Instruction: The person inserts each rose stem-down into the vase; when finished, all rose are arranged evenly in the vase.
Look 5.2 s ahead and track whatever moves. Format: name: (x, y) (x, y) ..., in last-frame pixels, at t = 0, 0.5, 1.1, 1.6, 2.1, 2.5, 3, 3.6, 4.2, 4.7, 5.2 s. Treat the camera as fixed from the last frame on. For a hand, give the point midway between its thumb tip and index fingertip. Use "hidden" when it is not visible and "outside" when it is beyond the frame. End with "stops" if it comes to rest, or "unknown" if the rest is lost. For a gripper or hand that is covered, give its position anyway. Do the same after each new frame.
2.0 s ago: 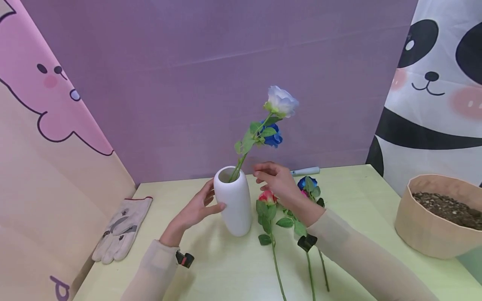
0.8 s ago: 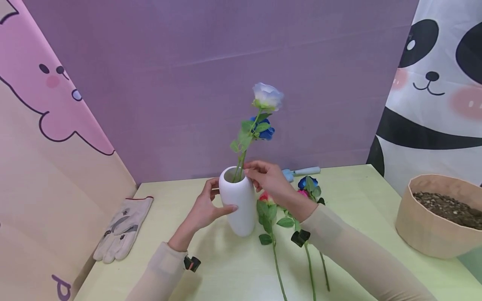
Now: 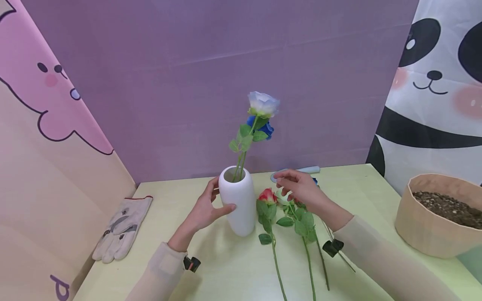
dark blue rose: (328, 229) (328, 229) (328, 229) (328, 229) (321, 214) (317, 214) (320, 215) (320, 214) (318, 208) (315, 198) (313, 191)
right hand: (284, 178) (305, 188) (324, 204) (332, 214) (329, 217) (325, 220) (328, 221) (327, 220) (324, 215) (320, 203) (316, 196)

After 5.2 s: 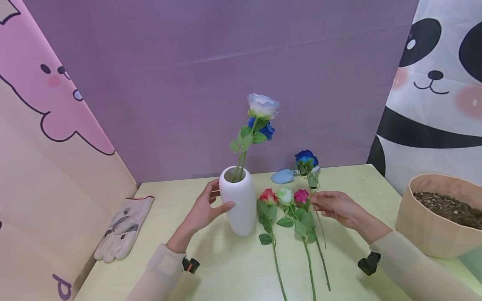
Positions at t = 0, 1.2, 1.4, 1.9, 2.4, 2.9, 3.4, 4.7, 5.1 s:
dark blue rose: (311, 191) (313, 161) (310, 157) (304, 148) (300, 141) (283, 144) (272, 145) (264, 145) (256, 148)
right hand: (316, 197) (307, 167) (306, 162) (301, 154) (297, 147) (281, 152) (270, 155) (264, 156) (256, 163)

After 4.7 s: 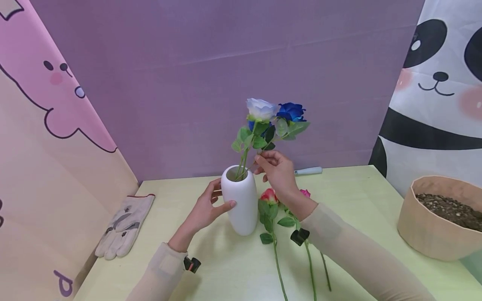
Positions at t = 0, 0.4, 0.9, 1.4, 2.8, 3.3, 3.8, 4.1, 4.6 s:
dark blue rose: (267, 145) (258, 148) stops
hot pink rose: (322, 254) (322, 254) (322, 254) (322, 254) (322, 254) (322, 254) (322, 254) (322, 254) (317, 232)
right hand: (266, 156) (258, 163) (258, 169) (267, 176) (312, 199) (324, 214) (325, 222) stops

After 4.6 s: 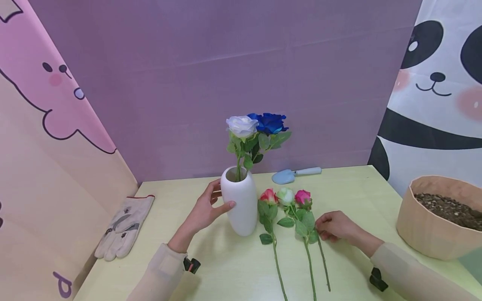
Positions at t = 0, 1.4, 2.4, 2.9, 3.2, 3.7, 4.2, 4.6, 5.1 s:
hot pink rose: (316, 232) (323, 210) (315, 176) (308, 163) (307, 154) (306, 147) (284, 151) (277, 150) (272, 149)
right hand: (323, 224) (326, 203) (320, 175) (314, 164) (313, 156) (307, 149) (285, 155) (277, 157) (274, 156)

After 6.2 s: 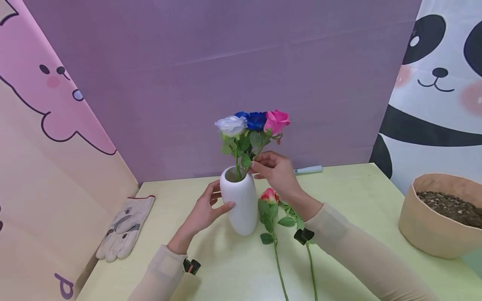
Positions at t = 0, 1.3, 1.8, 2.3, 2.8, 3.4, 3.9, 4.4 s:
right hand: (261, 162) (260, 170) (272, 176) (288, 186) (299, 199) (311, 219) (315, 229) (317, 241)

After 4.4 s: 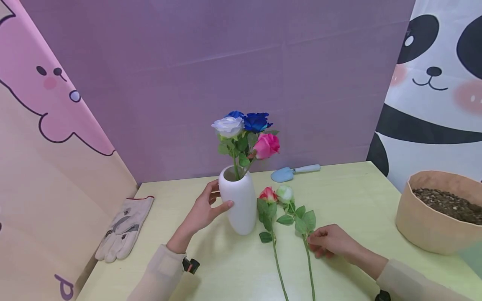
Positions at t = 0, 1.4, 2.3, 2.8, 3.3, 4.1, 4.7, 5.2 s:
pale green rose: (304, 236) (304, 234) (301, 229) (301, 219) (304, 202) (307, 172) (315, 152) (312, 143)
right hand: (315, 240) (310, 233) (305, 224) (307, 213) (311, 197) (313, 171) (319, 152) (314, 144)

